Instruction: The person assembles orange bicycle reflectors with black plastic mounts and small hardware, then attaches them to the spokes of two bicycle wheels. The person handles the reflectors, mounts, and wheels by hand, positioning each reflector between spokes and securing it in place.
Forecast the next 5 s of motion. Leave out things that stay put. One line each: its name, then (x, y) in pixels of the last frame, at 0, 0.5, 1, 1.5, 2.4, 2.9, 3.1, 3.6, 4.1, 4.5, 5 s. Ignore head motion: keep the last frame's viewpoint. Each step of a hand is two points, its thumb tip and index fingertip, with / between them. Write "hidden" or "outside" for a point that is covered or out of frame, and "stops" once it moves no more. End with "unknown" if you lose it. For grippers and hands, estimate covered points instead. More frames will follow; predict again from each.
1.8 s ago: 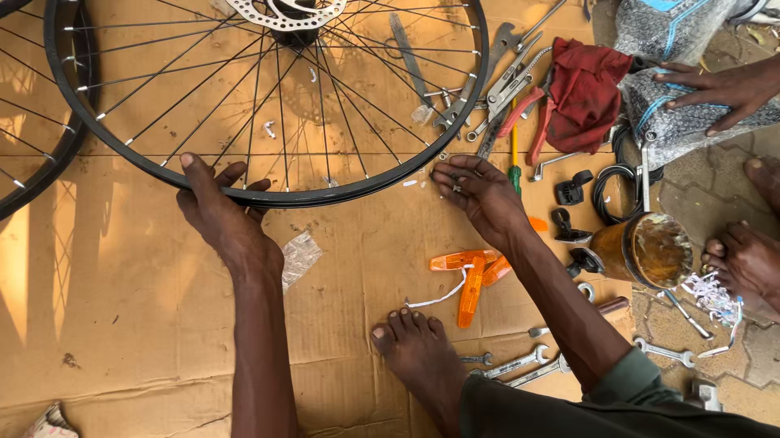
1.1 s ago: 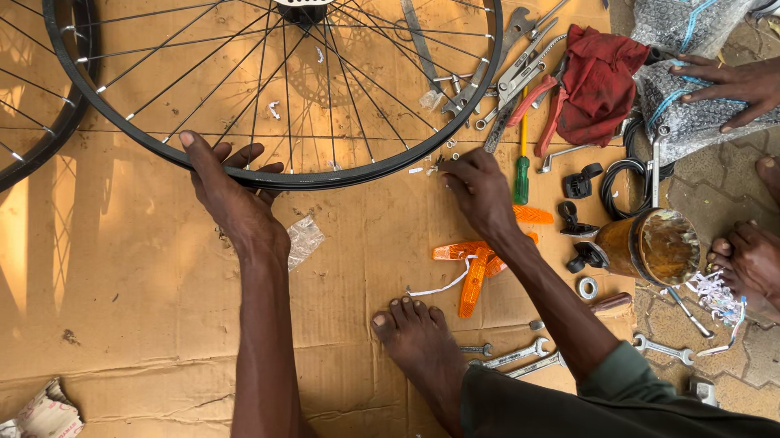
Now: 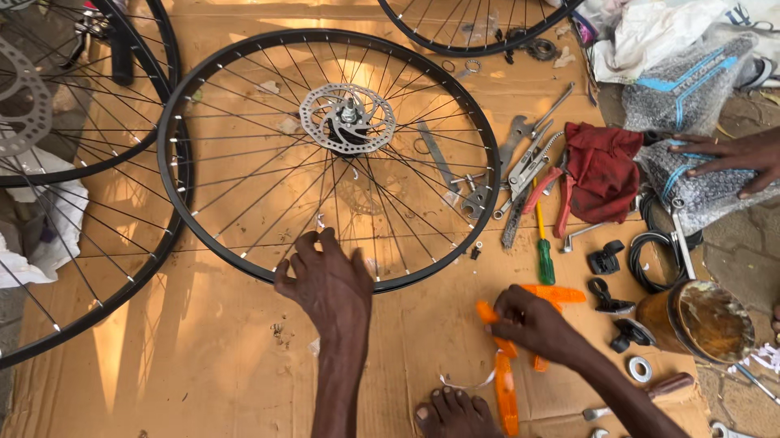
orange spoke reflector: (496, 328) (446, 242) (418, 238) (403, 211) (374, 242) (368, 252) stops
left hand: (353, 254)/(325, 231) (341, 259)/(321, 240) (400, 256)/(399, 241) (368, 233)/(369, 225) (365, 231)/(369, 229) (357, 238)/(371, 235) (358, 240)/(372, 236) (360, 239)/(375, 237) (360, 237)/(374, 234) (376, 232)/(374, 232) (374, 232)/(372, 232)
right hand: (493, 329)/(505, 320) (471, 237)/(472, 217) (426, 243)/(419, 227) (425, 220)/(420, 213) (415, 224)/(412, 211) (374, 241)/(368, 234) (369, 247)/(362, 238) (367, 250)/(362, 249) (356, 253)/(344, 237) (360, 252)/(358, 243) (357, 252)/(360, 244)

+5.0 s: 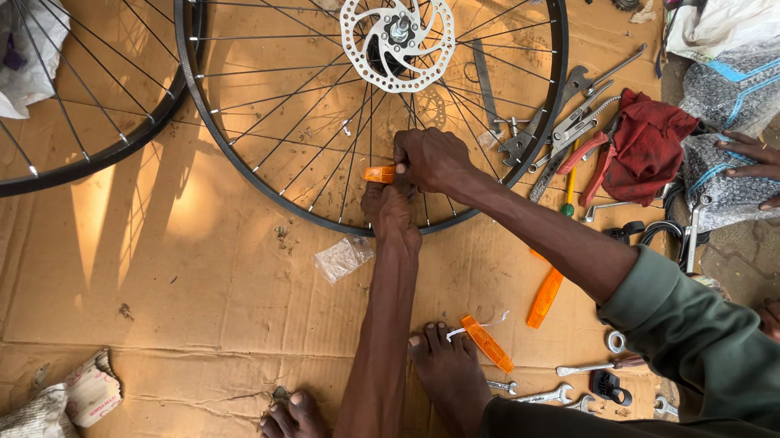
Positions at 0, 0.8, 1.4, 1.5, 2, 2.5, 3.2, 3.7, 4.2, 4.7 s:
black bicycle wheel with disc rotor: (390, 49) (392, 48) (393, 54) (395, 54) (393, 50) (400, 49) (401, 37) (387, 36) (394, 46) (394, 46)
orange spoke reflector: (389, 174) (407, 190) (401, 217) outside stops
orange spoke reflector: (536, 254) (536, 254) (536, 254) (536, 254) (556, 257) (562, 239) (548, 213) (504, 192) (455, 178) (417, 177)
left hand: (403, 154)/(398, 154) (315, 197)/(282, 199) (314, 207)/(278, 198) (319, 211)/(277, 200) (244, 114)/(206, 129) (357, 171)/(291, 171) (325, 172)/(287, 171) (261, 170)/(248, 175) (448, 191)/(430, 157) (409, 188)/(411, 171)
right hand: (386, 170)/(391, 162) (400, 227)/(395, 153) (401, 247)/(393, 185) (405, 245)/(405, 178) (545, 263)/(554, 243) (543, 237)/(560, 221) (524, 172)/(530, 162) (508, 133)/(501, 118) (466, 135)/(462, 123) (444, 192)/(438, 188)

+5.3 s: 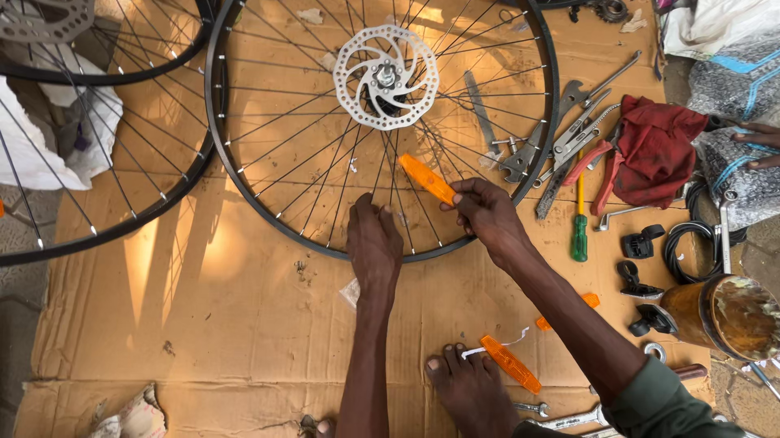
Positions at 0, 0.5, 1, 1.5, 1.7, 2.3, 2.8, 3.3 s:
orange spoke reflector: (428, 179) (384, 188) (380, 199) (374, 198) (372, 200) stops
left hand: (384, 204)/(371, 194) (382, 173)/(387, 173) (382, 191)/(384, 187) (375, 193)/(386, 186) (375, 193)/(385, 186) (384, 184)/(386, 185) (392, 184)/(385, 182) (391, 194)/(385, 189)
right hand: (455, 195)/(449, 189) (417, 186)/(407, 182) (427, 195)/(430, 191) (398, 194)/(394, 191) (386, 198)/(385, 191) (373, 194)/(368, 181) (369, 202)/(371, 192) (373, 199)/(380, 194)

